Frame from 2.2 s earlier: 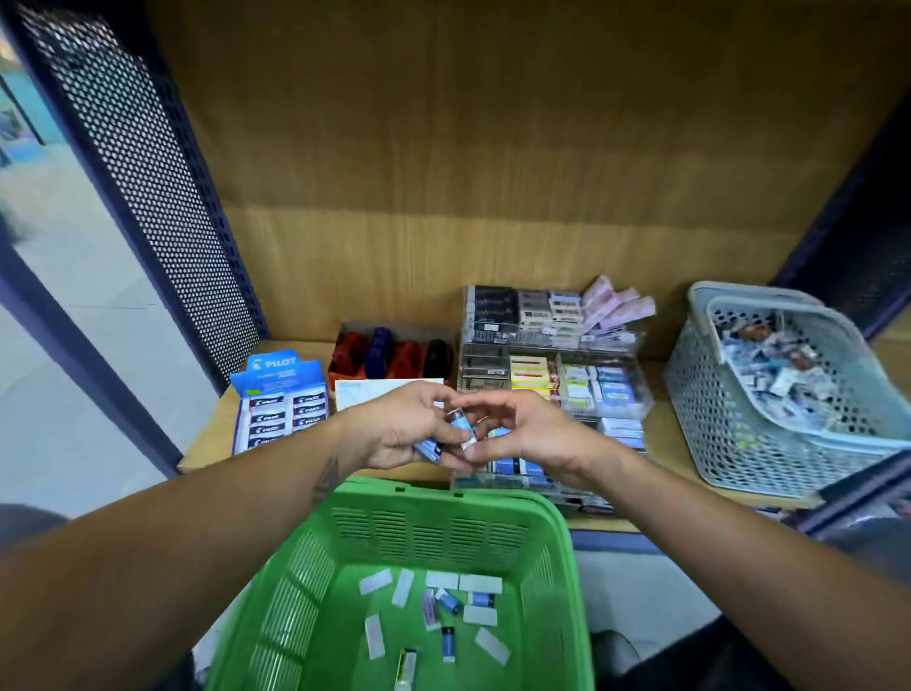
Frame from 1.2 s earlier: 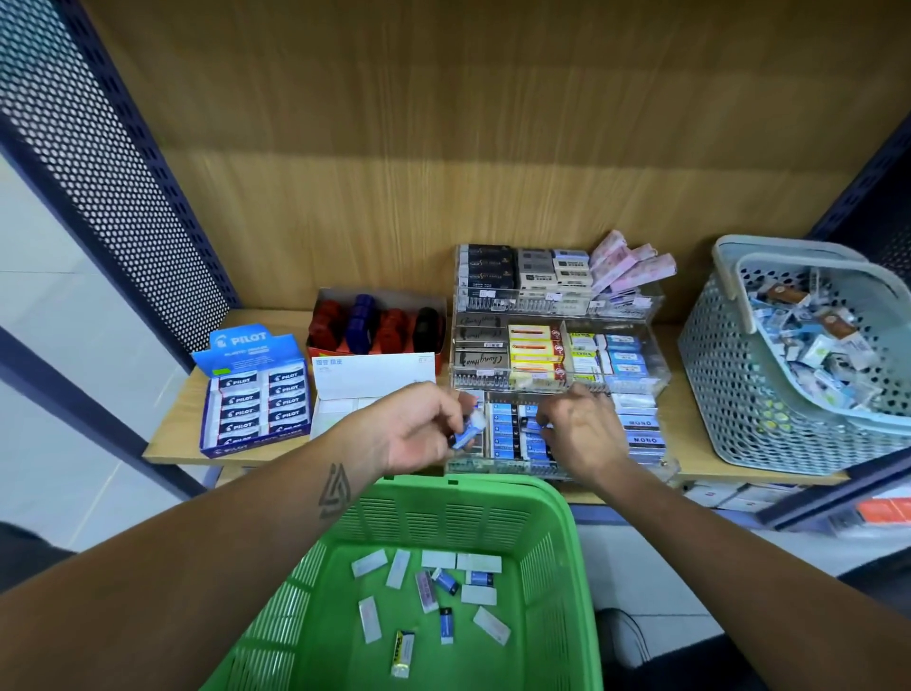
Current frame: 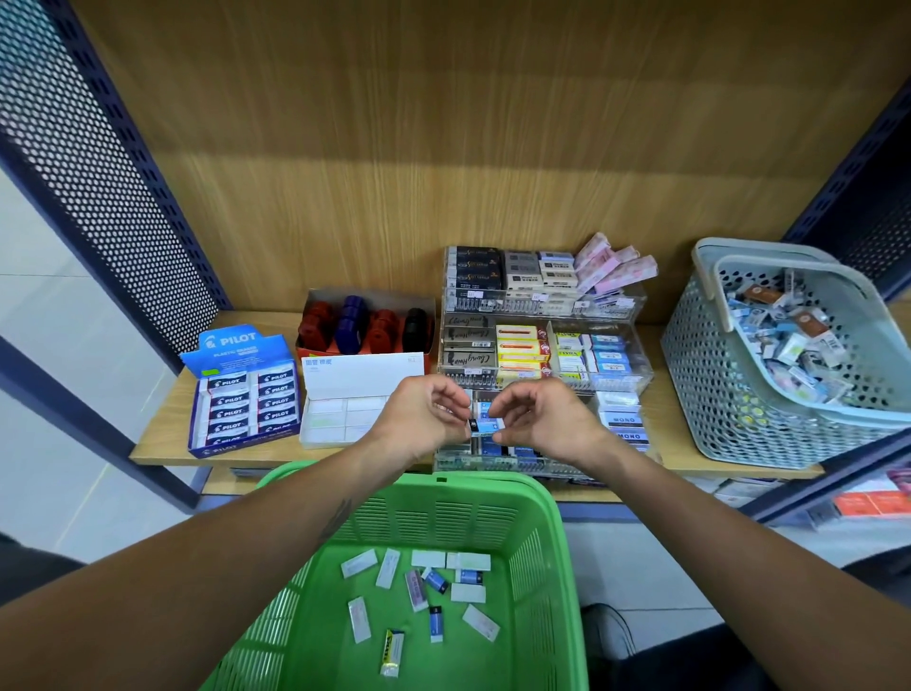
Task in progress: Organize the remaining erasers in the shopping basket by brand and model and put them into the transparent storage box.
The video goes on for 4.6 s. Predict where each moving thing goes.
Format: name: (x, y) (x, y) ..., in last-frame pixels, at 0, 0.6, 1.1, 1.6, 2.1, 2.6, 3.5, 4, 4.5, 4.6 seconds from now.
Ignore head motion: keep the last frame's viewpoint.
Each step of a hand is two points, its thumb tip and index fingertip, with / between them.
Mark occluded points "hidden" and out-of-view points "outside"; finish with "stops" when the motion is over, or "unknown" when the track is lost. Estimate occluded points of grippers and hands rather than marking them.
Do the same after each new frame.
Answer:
blue eraser with black band: (487, 425) (528, 429) hidden hidden hidden hidden hidden hidden hidden hidden
blue eraser with black band: (436, 624) (436, 624) (436, 624) (436, 624) (436, 624) (436, 624) (436, 624) (436, 624) (429, 618) (438, 593)
blue eraser with black band: (468, 577) (468, 577) (468, 577) hidden hidden hidden (415, 578) hidden hidden hidden
yellow-sleeved eraser: (391, 653) (391, 653) (391, 653) (391, 653) hidden hidden hidden (374, 600) hidden hidden
white eraser: (481, 623) (481, 623) (481, 623) (481, 623) (465, 624) (448, 626) hidden hidden hidden hidden
left hand: (466, 440)/(469, 411) (460, 453)/(473, 409) (439, 449)/(451, 434) (356, 610)/(359, 576) (400, 663)/(382, 608) (403, 634)/(406, 597) (421, 588)/(401, 600) (390, 586)/(392, 574) (402, 603)/(396, 592) (395, 612)/(394, 591)
right hand: (492, 445)/(490, 423) (529, 430)/(529, 426) (484, 440)/(477, 443) (458, 593)/(455, 577) (476, 615)/(465, 577) (447, 634)/(459, 586) (392, 625)/(411, 616) (447, 578)/(435, 573) (425, 619)/(439, 595) (434, 599)/(446, 585)

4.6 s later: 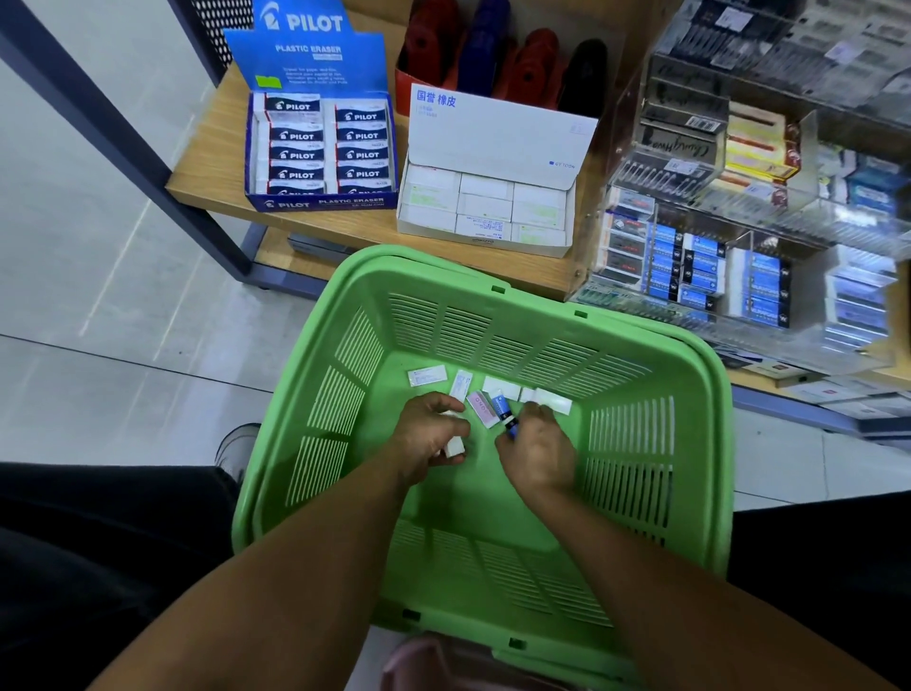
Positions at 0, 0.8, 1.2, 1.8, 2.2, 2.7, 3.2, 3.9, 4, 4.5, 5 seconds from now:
blue eraser with black band: (501, 405) (491, 401) (479, 407) hidden hidden hidden hidden hidden hidden hidden hidden
blue eraser with black band: (511, 425) (482, 414) (467, 409) hidden hidden hidden hidden hidden hidden hidden hidden
left hand: (468, 433)/(468, 413) (456, 427)/(454, 413) (471, 378)/(466, 395) (450, 387)/(453, 385) (418, 400)/(417, 384) (409, 407)/(405, 405) (402, 410)/(402, 399) (414, 390)/(424, 409) (407, 395)/(418, 412) (409, 393)/(411, 409) (560, 376)/(532, 395)
right hand: (508, 430)/(521, 419) (475, 399)/(506, 389) (456, 416)/(468, 413) (443, 417)/(437, 406) (466, 400)/(479, 406) (420, 388)/(391, 363) (411, 394)/(400, 390) (433, 413)/(404, 399) (427, 404)/(402, 389) (429, 394)/(427, 387) (578, 368)/(572, 340)

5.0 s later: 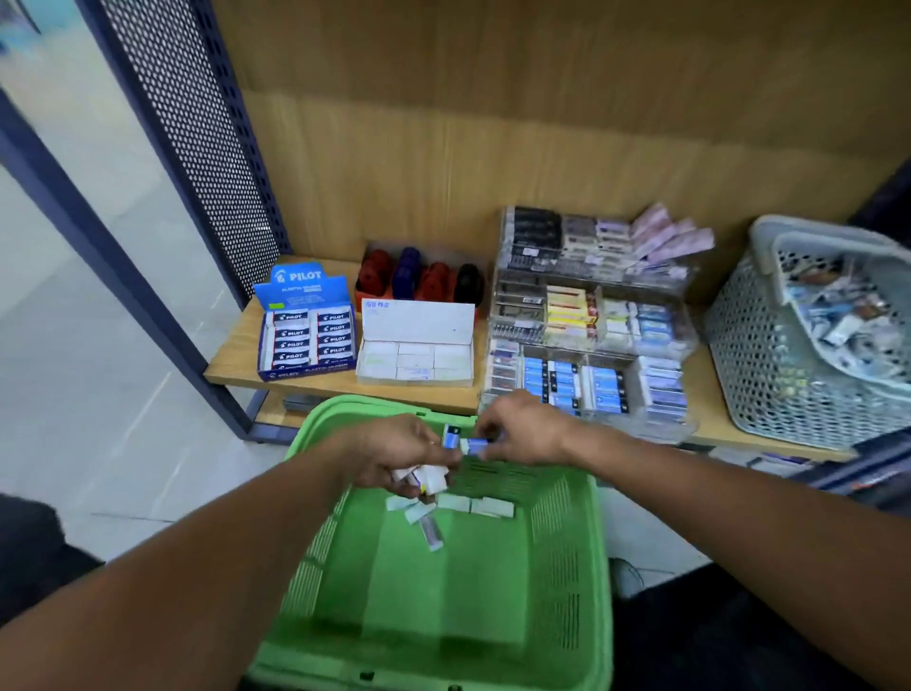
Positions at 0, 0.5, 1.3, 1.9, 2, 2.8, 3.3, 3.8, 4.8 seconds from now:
left hand: (462, 458)/(451, 477) (536, 361)/(523, 374) (509, 373)/(502, 376) (513, 371)/(504, 373) (512, 371)/(505, 373) (513, 379)/(502, 380) (507, 382)/(495, 381) (504, 382)/(493, 383) (510, 355)/(509, 368)
right hand: (478, 453)/(476, 437) (581, 379)/(583, 364) (564, 382)/(569, 374) (576, 399)/(573, 384) (576, 406)/(575, 392) (568, 399)/(555, 397) (569, 402)/(547, 401) (566, 406)/(553, 403) (555, 361)/(558, 345)

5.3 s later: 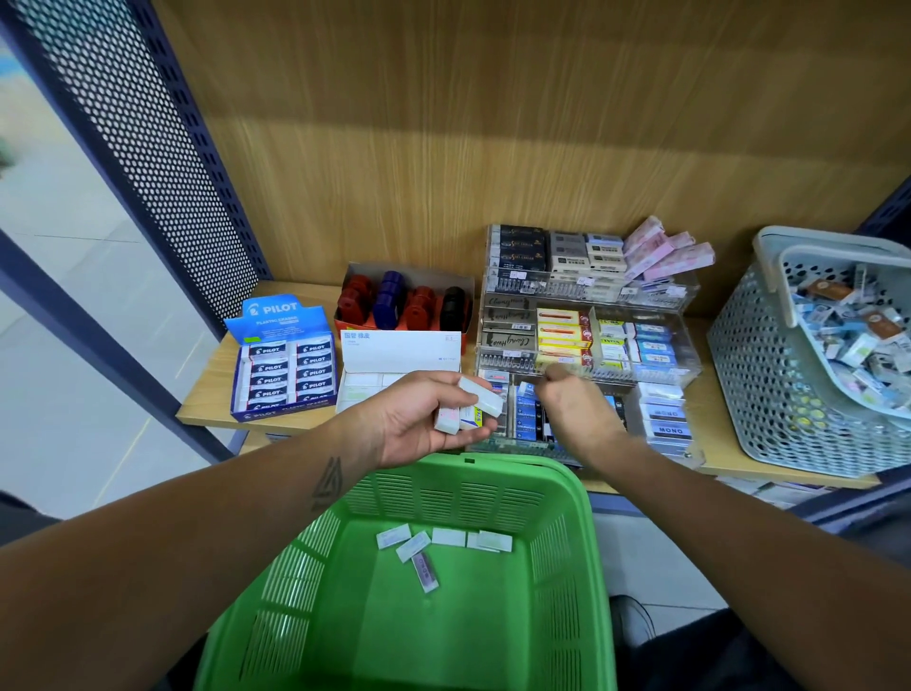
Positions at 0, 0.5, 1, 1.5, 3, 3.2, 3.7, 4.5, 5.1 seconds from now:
yellow-sleeved eraser: (471, 416) (463, 424) (406, 392) (338, 369) (341, 394) (341, 395) (371, 394) (323, 358) (296, 371)
left hand: (472, 409)/(490, 396) (472, 412)/(485, 398) (396, 394)/(413, 379) (335, 377)/(341, 355) (334, 397)/(326, 379) (334, 394)/(323, 376) (329, 403)/(349, 386) (318, 334)/(339, 344) (289, 345)/(305, 353)
right hand: (570, 409)/(556, 407) (534, 392)/(513, 389) (444, 379)/(439, 366) (414, 383)/(421, 363) (348, 415)/(329, 374) (351, 411)/(341, 380) (384, 398)/(365, 379) (331, 407)/(341, 387) (379, 397)/(385, 382)

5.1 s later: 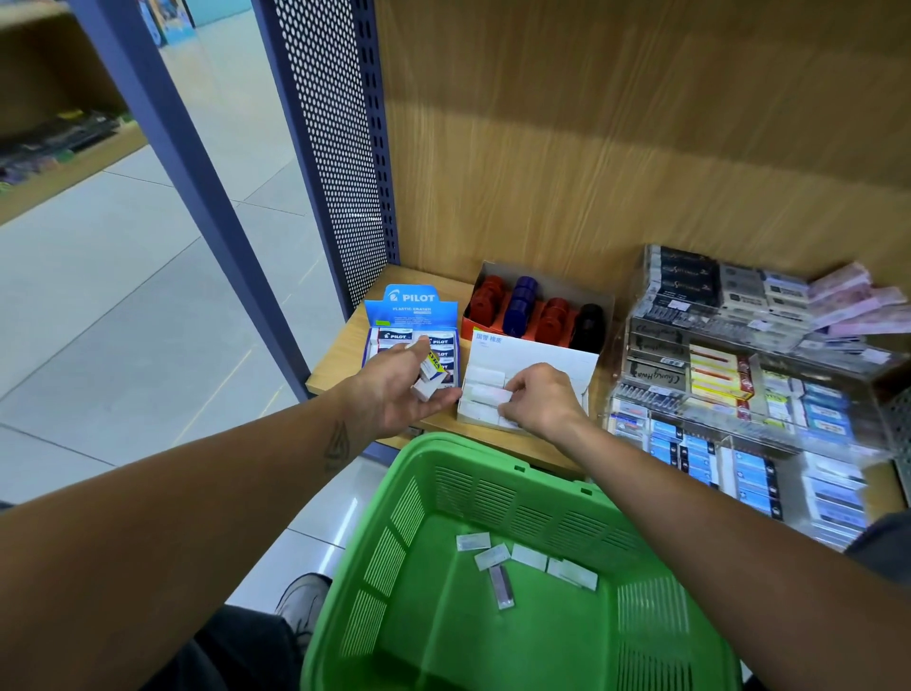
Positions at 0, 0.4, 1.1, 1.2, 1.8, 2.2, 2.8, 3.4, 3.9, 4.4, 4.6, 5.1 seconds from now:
yellow-sleeved eraser: (431, 366) (439, 367) (440, 386) (440, 396) (520, 384) (718, 393) (789, 406) hidden hidden hidden hidden hidden
white eraser: (491, 557) (491, 557) (491, 557) (491, 557) (491, 557) (491, 557) (491, 557) (491, 557) (491, 557) (491, 557) (506, 575) hidden
white eraser: (579, 574) (579, 574) (579, 574) (579, 574) (579, 574) (579, 574) (579, 574) (579, 574) hidden hidden hidden (542, 591)
left hand: (431, 340)/(440, 349) (440, 342)/(450, 358) (444, 366)/(443, 375) (448, 377)/(443, 383) (513, 375)/(507, 370) (697, 399)/(697, 410) (709, 439)/(719, 391) (658, 476)/(665, 468) (474, 592)/(481, 554) (480, 593)/(486, 544) (473, 581)/(491, 545) (490, 587)/(490, 574)
right hand: (502, 407)/(507, 392) (515, 396)/(501, 386) (503, 421)/(509, 402) (501, 423)/(509, 405) (509, 408)/(520, 382) (717, 414)/(714, 387) (804, 411)/(793, 396) (712, 445)/(681, 440) (592, 601)/(575, 578) (585, 614)/(577, 593) (577, 631)/(569, 599) (537, 600)/(554, 569)

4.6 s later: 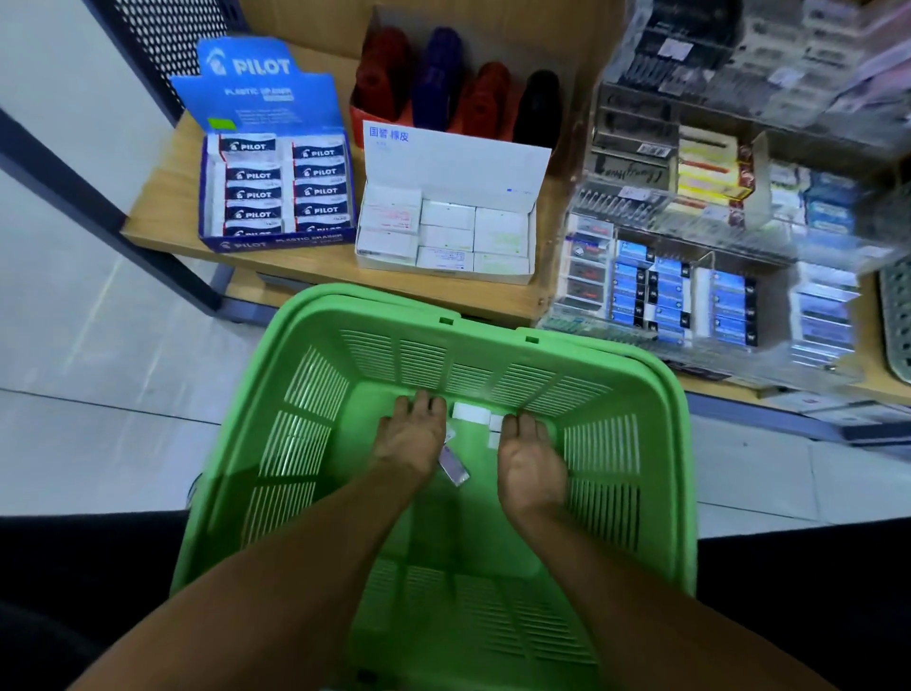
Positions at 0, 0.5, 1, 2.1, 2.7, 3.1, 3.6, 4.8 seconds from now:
white eraser: (471, 413) (471, 413) (471, 413) (471, 413) (471, 413) (455, 414) (430, 521) hidden
white eraser: hidden (488, 443) (461, 447) (446, 461) hidden hidden hidden hidden
pale pink eraser: (453, 466) (453, 466) hidden (423, 457) (435, 457) hidden hidden hidden
green shopping basket: (441, 487) (441, 487) (441, 487) (441, 487) (441, 487) (441, 487) (432, 539) (460, 516)
left hand: (412, 445)/(431, 405) (430, 448)/(431, 434) (454, 473)/(450, 492) (432, 419)/(456, 432) (450, 424)/(440, 425) (430, 435)/(418, 432) (419, 507)/(411, 500) (673, 180)/(642, 132)
right hand: (523, 474)/(516, 446) (481, 454)/(499, 421) (465, 464)/(472, 425) (451, 453)/(422, 433) (452, 474)/(430, 415) (477, 437)/(460, 410) (453, 524)/(443, 497) (707, 258)/(682, 184)

